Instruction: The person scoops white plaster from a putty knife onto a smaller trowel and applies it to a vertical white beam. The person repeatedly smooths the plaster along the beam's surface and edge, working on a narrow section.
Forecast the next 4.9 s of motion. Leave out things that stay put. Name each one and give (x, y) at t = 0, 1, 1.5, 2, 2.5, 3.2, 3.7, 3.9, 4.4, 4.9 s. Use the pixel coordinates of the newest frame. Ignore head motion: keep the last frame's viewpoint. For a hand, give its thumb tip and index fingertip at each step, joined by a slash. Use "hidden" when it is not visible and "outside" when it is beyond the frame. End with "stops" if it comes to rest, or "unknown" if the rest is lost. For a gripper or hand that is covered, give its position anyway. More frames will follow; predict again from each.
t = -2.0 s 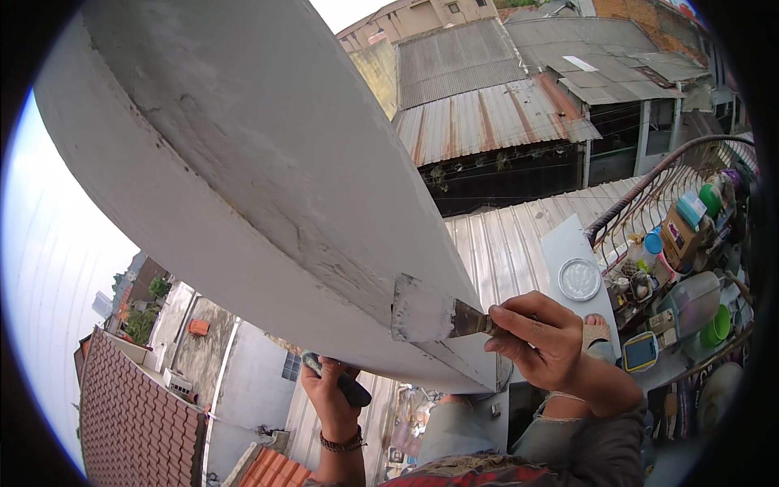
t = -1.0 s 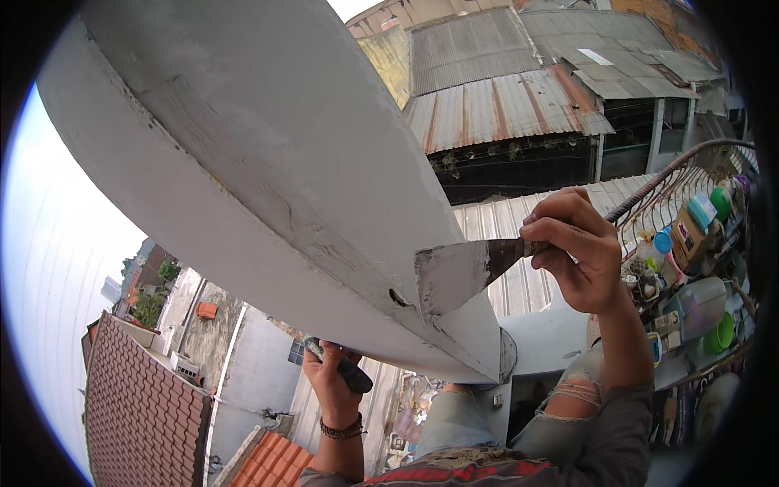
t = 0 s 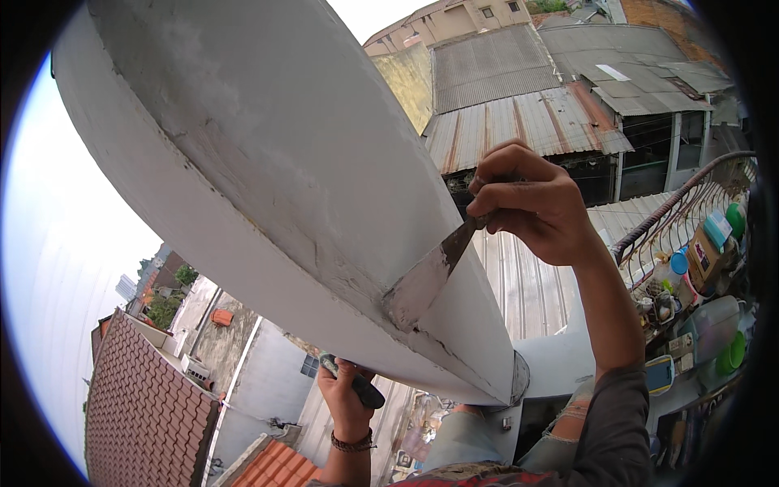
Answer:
metal putty knife with brown handle: (446, 256) (435, 229) (435, 194) (420, 193) (396, 200) (412, 222) (430, 220) (431, 226) (435, 234) (452, 241)
right hand: (481, 226)/(471, 208) (486, 194)/(473, 178) (490, 170)/(476, 150) (480, 157)/(464, 137) (465, 158)/(447, 138) (478, 183)/(464, 165) (485, 192)/(473, 174) (488, 198)/(478, 180) (487, 209)/(477, 189) (502, 214)/(493, 195)

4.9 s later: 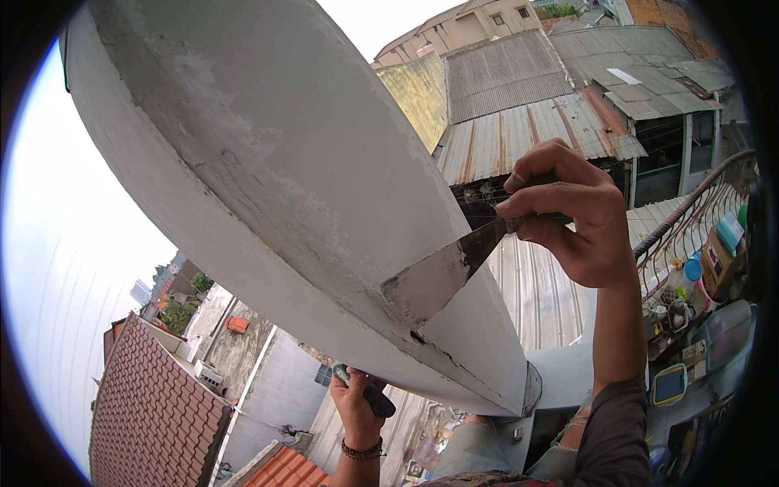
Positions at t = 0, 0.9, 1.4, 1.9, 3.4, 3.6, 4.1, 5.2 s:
metal putty knife with brown handle: (460, 257) (422, 239) (424, 201) (438, 175) (339, 143) (359, 94) (353, 96) (419, 172)
left hand: (350, 363)/(357, 360) (352, 362)/(359, 359) (353, 360)/(360, 360) (355, 359)/(362, 358) (358, 364)/(365, 357) (358, 361)/(365, 353) (360, 362)/(366, 355) (372, 356)/(375, 360)
right hand: (509, 230)/(499, 212) (483, 204)/(470, 190) (486, 185)/(473, 164) (494, 171)/(485, 148) (400, 141)/(387, 111) (409, 112)/(396, 86) (453, 120)/(437, 83) (575, 372)/(633, 274)

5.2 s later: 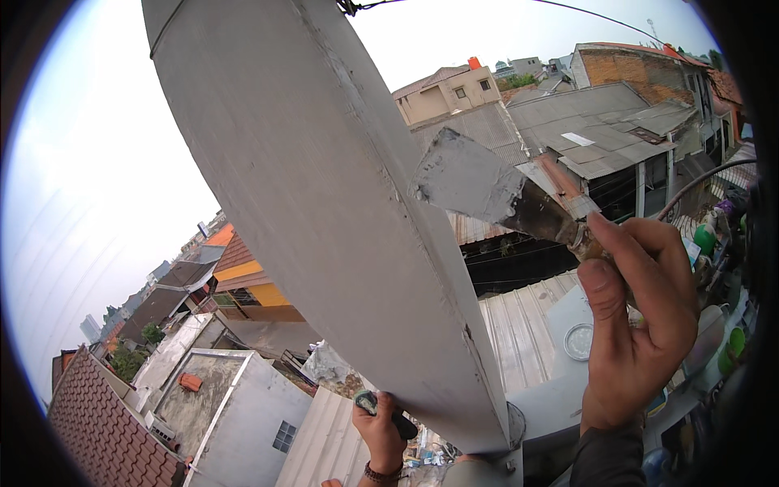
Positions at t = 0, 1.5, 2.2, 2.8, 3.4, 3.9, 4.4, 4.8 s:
metal putty knife with brown handle: (512, 198) (489, 142) (516, 141) (515, 108) (514, 184) (540, 167) (522, 195) (479, 157)
left hand: (382, 390)/(382, 396) (393, 388)/(388, 397) (395, 386)/(390, 397) (398, 386)/(391, 396) (396, 386)/(390, 396) stops
right hand: (587, 269)/(594, 221) (569, 147)/(559, 116) (642, 199)/(621, 133) (607, 125)/(591, 85) (619, 211)/(617, 168) (599, 187)/(595, 154) (629, 231)/(617, 182) (606, 191)/(591, 145)

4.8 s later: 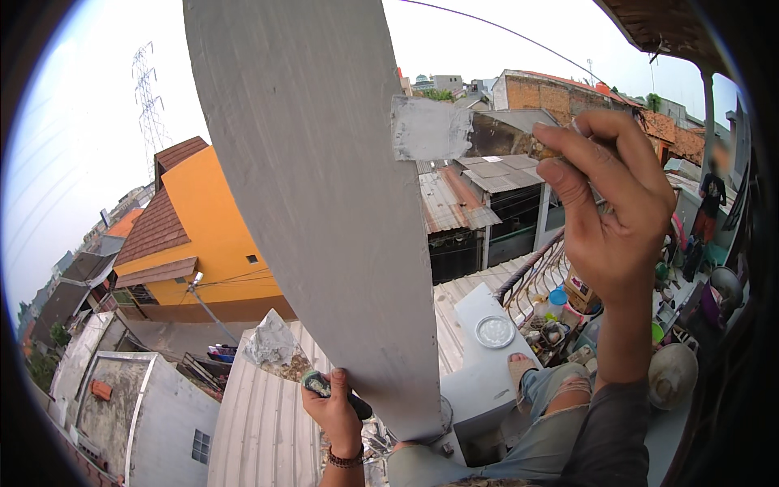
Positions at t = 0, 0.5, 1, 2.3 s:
metal putty knife with brown handle: (472, 131) (510, 259) (464, 281) (391, 211)
putty knife with dark green handle: (309, 377) (308, 379) (298, 390) (294, 396)
left hand: (335, 368)/(332, 383) (332, 371)/(328, 381) (311, 384)/(309, 382) (305, 386)/(309, 381)
right hand: (561, 165)/(559, 133) (531, 274)/(522, 262) (476, 291)/(448, 300) (419, 227)/(415, 207)

